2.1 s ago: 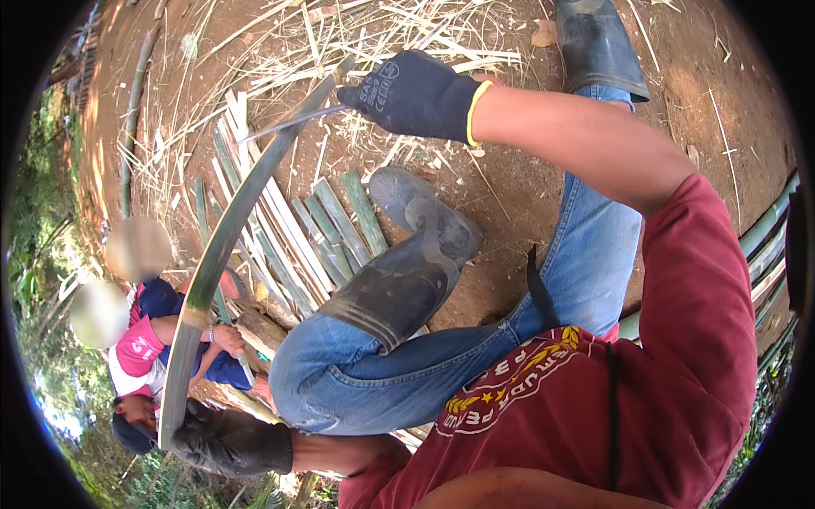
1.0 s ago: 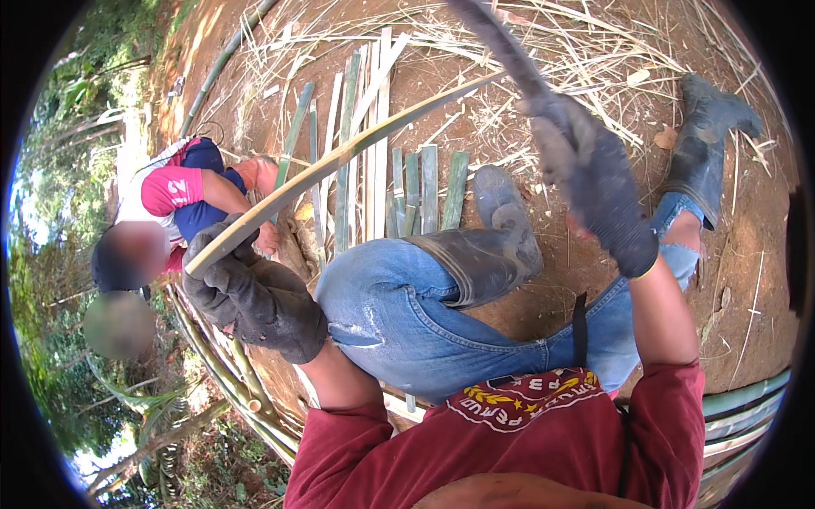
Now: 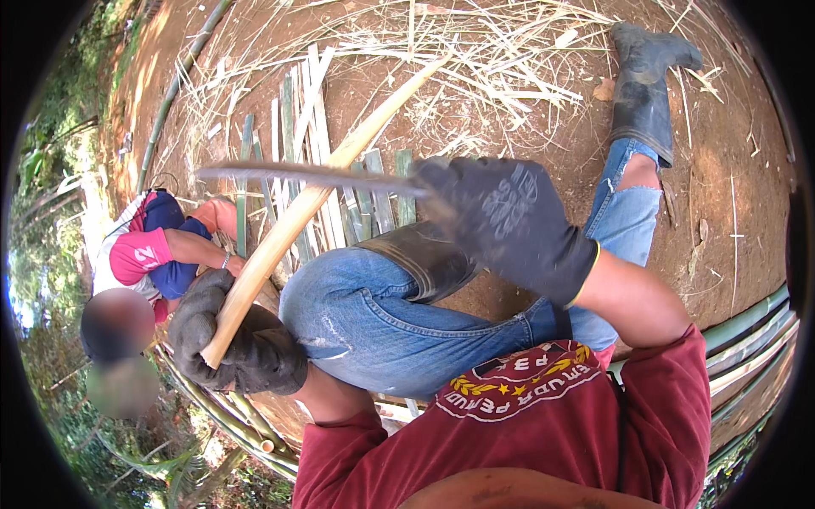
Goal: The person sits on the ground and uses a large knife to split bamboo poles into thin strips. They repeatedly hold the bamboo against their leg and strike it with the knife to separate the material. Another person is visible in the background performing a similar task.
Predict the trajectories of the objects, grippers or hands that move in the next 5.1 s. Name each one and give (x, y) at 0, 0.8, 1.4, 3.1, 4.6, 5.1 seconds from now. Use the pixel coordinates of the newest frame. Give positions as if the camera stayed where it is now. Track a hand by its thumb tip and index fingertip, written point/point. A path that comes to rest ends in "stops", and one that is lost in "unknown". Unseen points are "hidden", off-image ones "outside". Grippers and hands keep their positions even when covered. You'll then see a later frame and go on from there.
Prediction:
large knife with reddish handle: (337, 178) (484, 72) (516, 82) (541, 122) (558, 248) (558, 164)
shaved bamboo strip: (312, 197) (350, 127) (294, 156) (237, 214) (386, 69) (233, 358)
left hand: (202, 317)/(207, 271) (175, 337)/(185, 275) (174, 293)/(168, 244) (197, 279)/(170, 215) (208, 247)/(205, 226) (79, 348)/(86, 323)
right hand: (439, 213)/(417, 171) (525, 86)/(522, 85) (495, 115)/(492, 116) (537, 156)/(545, 147) outside (495, 124)/(479, 121)

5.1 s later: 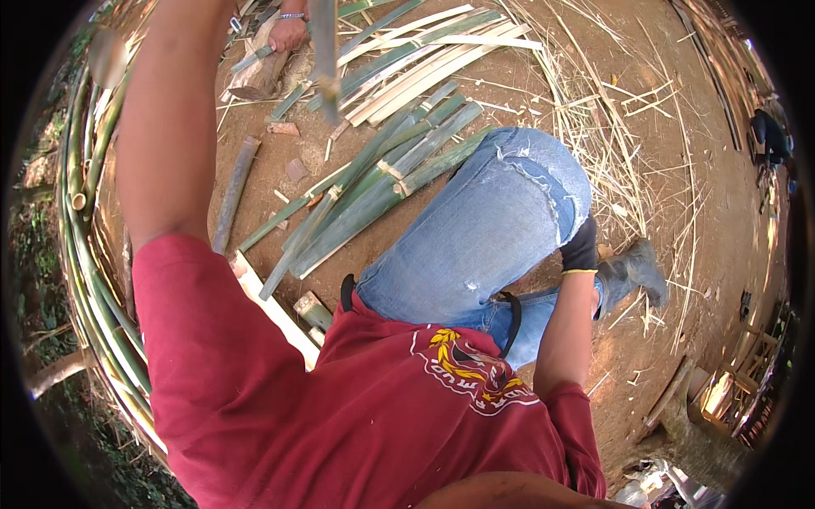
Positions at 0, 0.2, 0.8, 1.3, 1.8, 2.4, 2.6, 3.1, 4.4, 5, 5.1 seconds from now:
large knife with reddish handle: (580, 247) (572, 243) (557, 235) (547, 233) (599, 237) (592, 243) (576, 223) (521, 165) (519, 182) (496, 170) (499, 172)
shaved bamboo strip: (323, 45) (492, 54) (516, 122) stops
green bamboo strip: (401, 53) (401, 53) (428, 42) (457, 22) (613, 49) (576, 201) (547, 196) (542, 175) (535, 185) stops
right hand: (583, 195)/(571, 183) (543, 231)/(528, 224) (523, 252)/(548, 250) (532, 259)/(547, 261) (582, 255)/(579, 252) (586, 257)/(581, 250) (569, 251)/(563, 249) (531, 230)/(551, 216) (540, 236)/(548, 227) (544, 236)/(553, 220) (553, 238)/(560, 220)

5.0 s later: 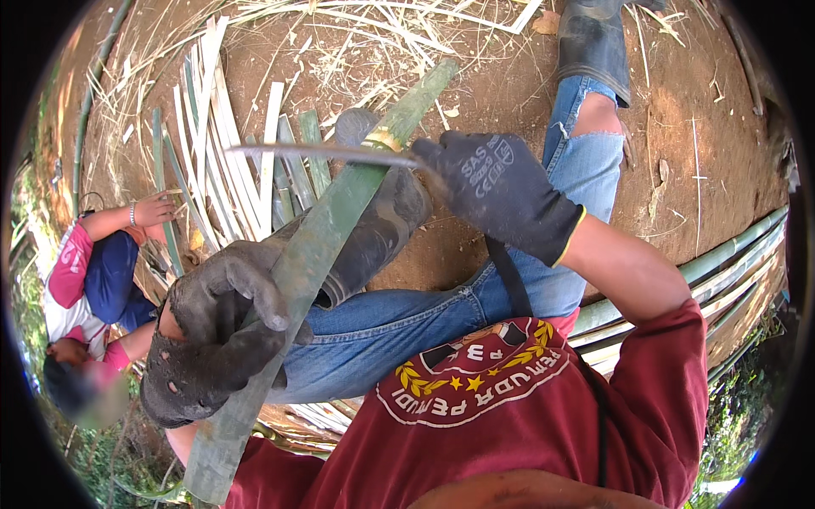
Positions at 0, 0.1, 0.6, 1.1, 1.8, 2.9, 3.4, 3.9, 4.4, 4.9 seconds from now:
large knife with reddish handle: (346, 154) (350, 150) (386, 127) (380, 136) (469, 102) (503, 31) hidden hidden hidden hidden
green bamboo strip: (325, 229) (324, 230) (327, 231) (324, 225) (256, 331) (370, 325) (442, 132) hidden hidden (121, 503)
left hand: (281, 333)/(272, 316) (283, 334)/(272, 319) (286, 342)/(275, 330) (259, 320)/(236, 298) (276, 332)/(290, 289) (299, 398)/(338, 382) (310, 399)/(373, 375) (327, 377)/(373, 337) (336, 431)/(346, 442) (175, 458)/(345, 482)
right hand: (437, 180)/(422, 148) (451, 158)/(430, 131) (467, 163)/(453, 136) (435, 171)/(426, 147) (476, 154)/(466, 147) (478, 63)/(441, 51) (715, 47)/outside unknown

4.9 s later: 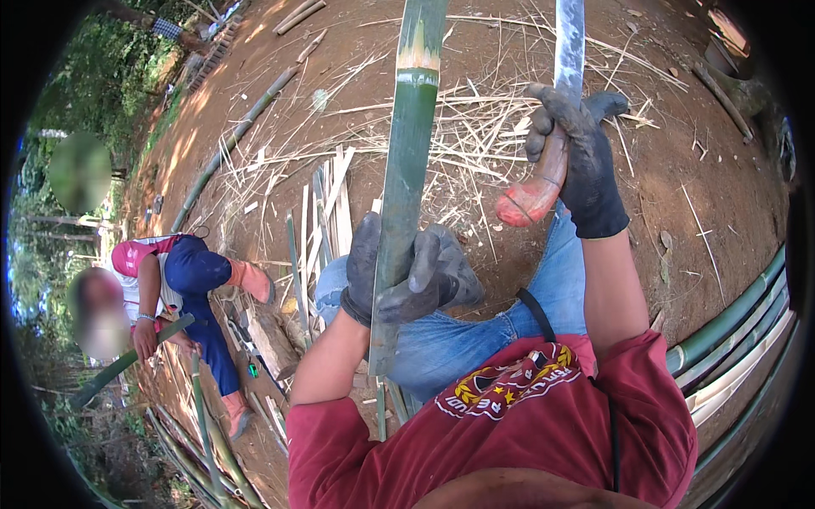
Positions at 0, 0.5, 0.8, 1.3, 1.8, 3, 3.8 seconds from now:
large knife with reddish handle: (569, 57) (561, 95) (545, 106) (466, 170) (454, 148) (348, 231) (404, 190)
green bamboo strip: (407, 153) (350, 161) (344, 194) (363, 199) (357, 171) (405, 259) (347, 212)
left hand: (361, 214)/(412, 284) (310, 132)/(413, 125) (285, 101)/(345, 82) (281, 110)/(330, 97) (304, 130)/(320, 136) (333, 127)/(334, 128) (295, 139)/(295, 146)
right hand: (558, 101)/(535, 92) (544, 135)/(528, 119) (532, 154)/(517, 139) (443, 261)/(450, 215) (414, 225)/(434, 201) (421, 280)/(435, 282) (410, 261)/(407, 242)

